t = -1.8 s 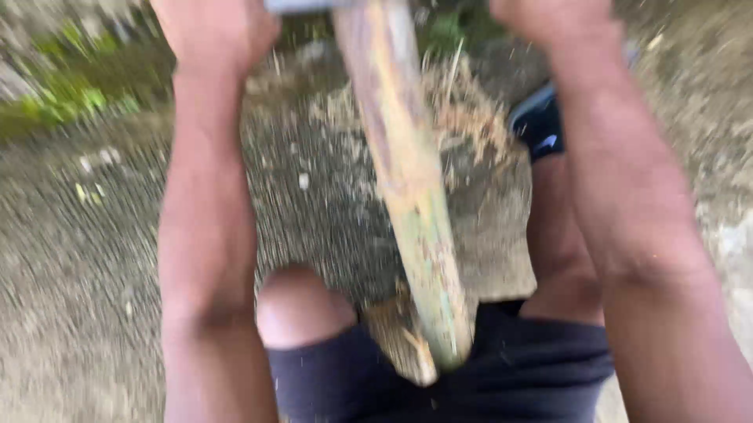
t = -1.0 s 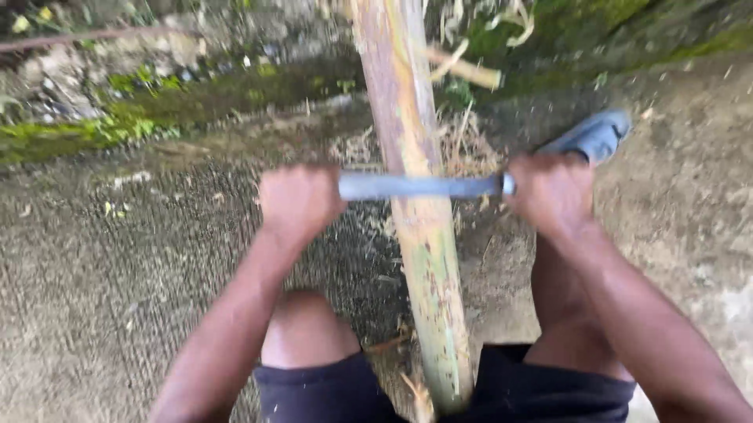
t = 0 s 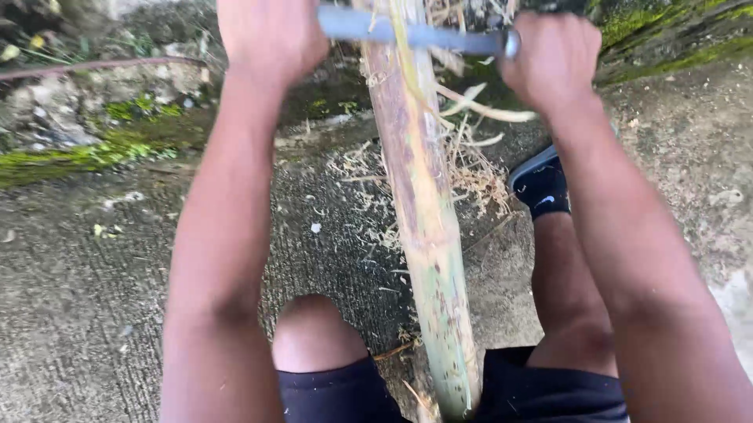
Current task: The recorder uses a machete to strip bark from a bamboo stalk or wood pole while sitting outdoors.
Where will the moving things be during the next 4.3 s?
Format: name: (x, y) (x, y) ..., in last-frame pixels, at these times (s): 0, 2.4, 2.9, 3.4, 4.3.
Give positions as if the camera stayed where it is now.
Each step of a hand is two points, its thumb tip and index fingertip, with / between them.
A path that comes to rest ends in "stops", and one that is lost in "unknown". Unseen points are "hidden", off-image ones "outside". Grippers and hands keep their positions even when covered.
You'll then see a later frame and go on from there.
steel machete with dark handle: (424, 35) hidden (433, 45) (537, 37) (488, 95)

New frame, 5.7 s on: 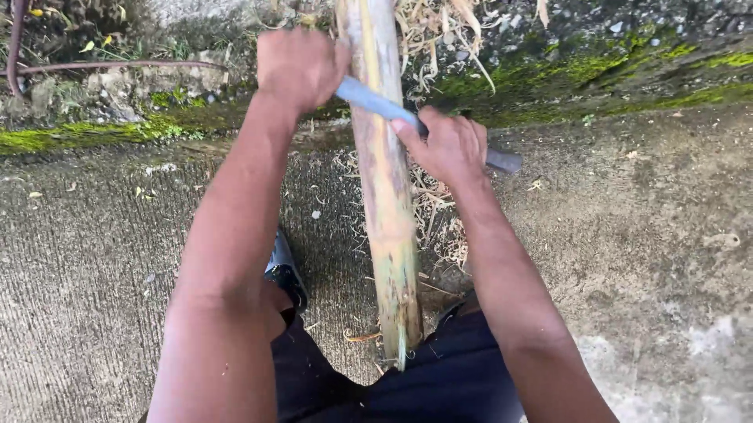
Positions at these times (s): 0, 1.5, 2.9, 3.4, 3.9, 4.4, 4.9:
steel machete with dark handle: (382, 108) outside hidden outside (376, 130) (374, 10) outside
left hand: (350, 48)/(322, 76) outside unknown
right hand: (396, 126)/(425, 134) (378, 3)/outside unknown

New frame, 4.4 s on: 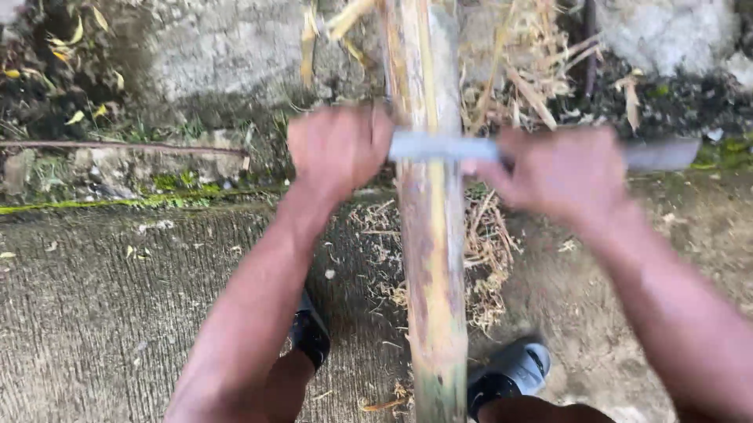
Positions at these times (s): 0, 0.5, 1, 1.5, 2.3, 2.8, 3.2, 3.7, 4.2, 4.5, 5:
steel machete with dark handle: (447, 148) (444, 33) (462, 141) (461, 19) (466, 205) (450, 212) (454, 55) (460, 215) (466, 245) (456, 205) (467, 186)
left hand: (380, 100)/(364, 129) (379, 24)/(358, 36) (394, 88)/(372, 117) outside/(368, 12) (426, 193)/(386, 207) (398, 174)/(370, 198) (398, 42)/(367, 79) (408, 193)/(378, 213) (405, 195)/(378, 215) (398, 179)/(373, 202) (400, 134)/(374, 151)
right hand: (472, 165)/(528, 161) (458, 75)/(513, 62) (487, 160)/(539, 149) (479, 46)/(525, 27) (483, 222)/(534, 212) (462, 217)/(514, 207) (467, 90)/(522, 72) (481, 235)/(538, 232) (486, 243)/(539, 244) (475, 226)/(534, 220) (490, 190)/(536, 160)

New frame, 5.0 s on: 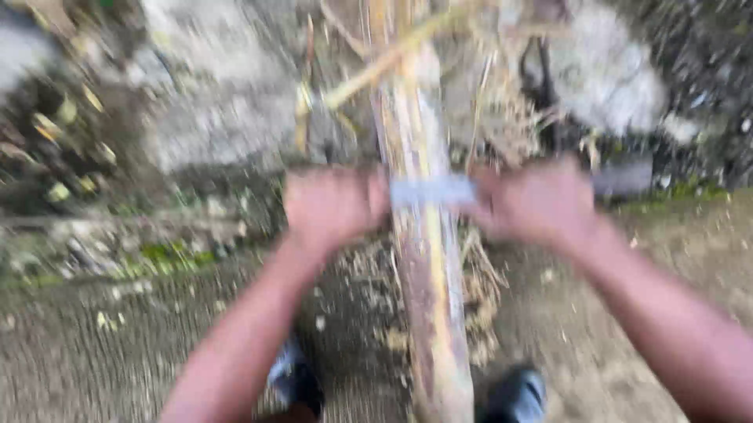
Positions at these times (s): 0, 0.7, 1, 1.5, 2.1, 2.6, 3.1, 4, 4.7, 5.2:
steel machete with dark handle: (438, 190) (453, 202) (444, 200) (443, 234) (429, 39) outside (427, 90) outside (448, 181) (458, 280)
left hand: (372, 149)/(349, 167) (384, 156)/(359, 180) (376, 174)/(357, 207) (357, 227)/(348, 244) (308, 65)/(297, 79) (306, 21)/(288, 55) (310, 70)/(285, 104) outside (348, 160)/(324, 182) (374, 259)/(350, 274)
right hand: (458, 192)/(496, 162) (472, 200)/(525, 191) (468, 217)/(520, 206) (515, 230)/(542, 209) (545, 28)/(561, 37) (534, 3)/(557, 10) (529, 70)/(534, 77) outside (537, 165)/(556, 186) (529, 243)/(548, 254)

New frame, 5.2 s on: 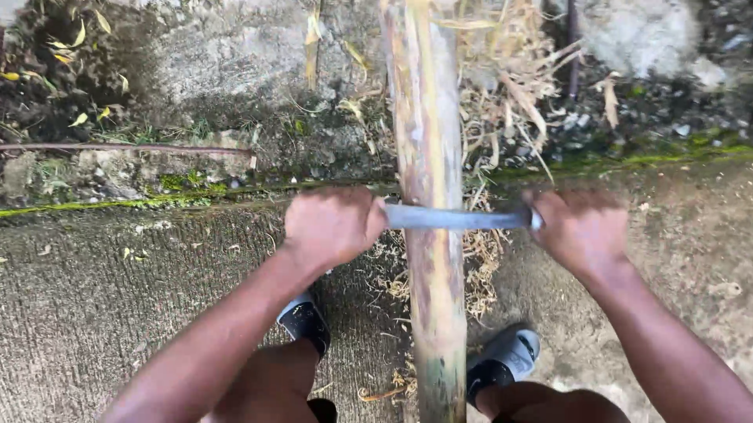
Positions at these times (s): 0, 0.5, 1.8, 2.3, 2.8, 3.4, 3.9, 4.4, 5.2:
steel machete with dark handle: (456, 220) (430, 10) (436, 41) (463, 22) (424, 26) (443, 281) hidden hidden (432, 206)
right hand: (528, 189)/(547, 201) (523, 14)/(536, 7) (529, 68)/(548, 56) (556, 80)/(579, 82) (509, 36)/(528, 20) (507, 269)/(520, 274) (522, 59)/(535, 63) unknown

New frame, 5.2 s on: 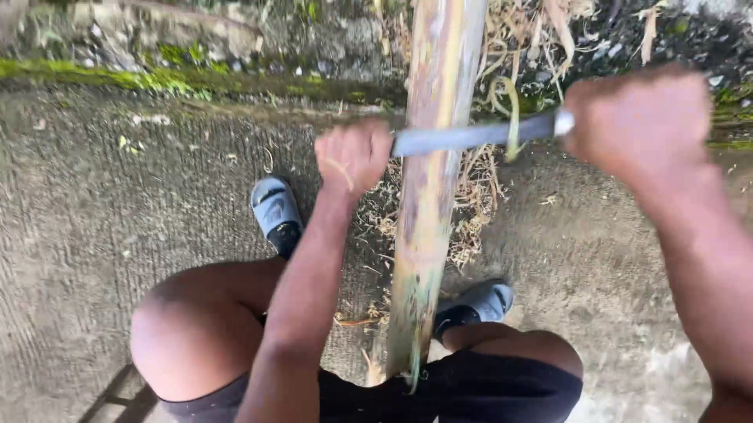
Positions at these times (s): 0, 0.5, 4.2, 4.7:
steel machete with dark handle: (476, 136) (472, 161) outside hidden
left hand: (381, 135)/(376, 144) (375, 140)/(370, 155) outside unknown
right hand: (581, 120)/(597, 139) (580, 120)/(599, 143) outside unknown

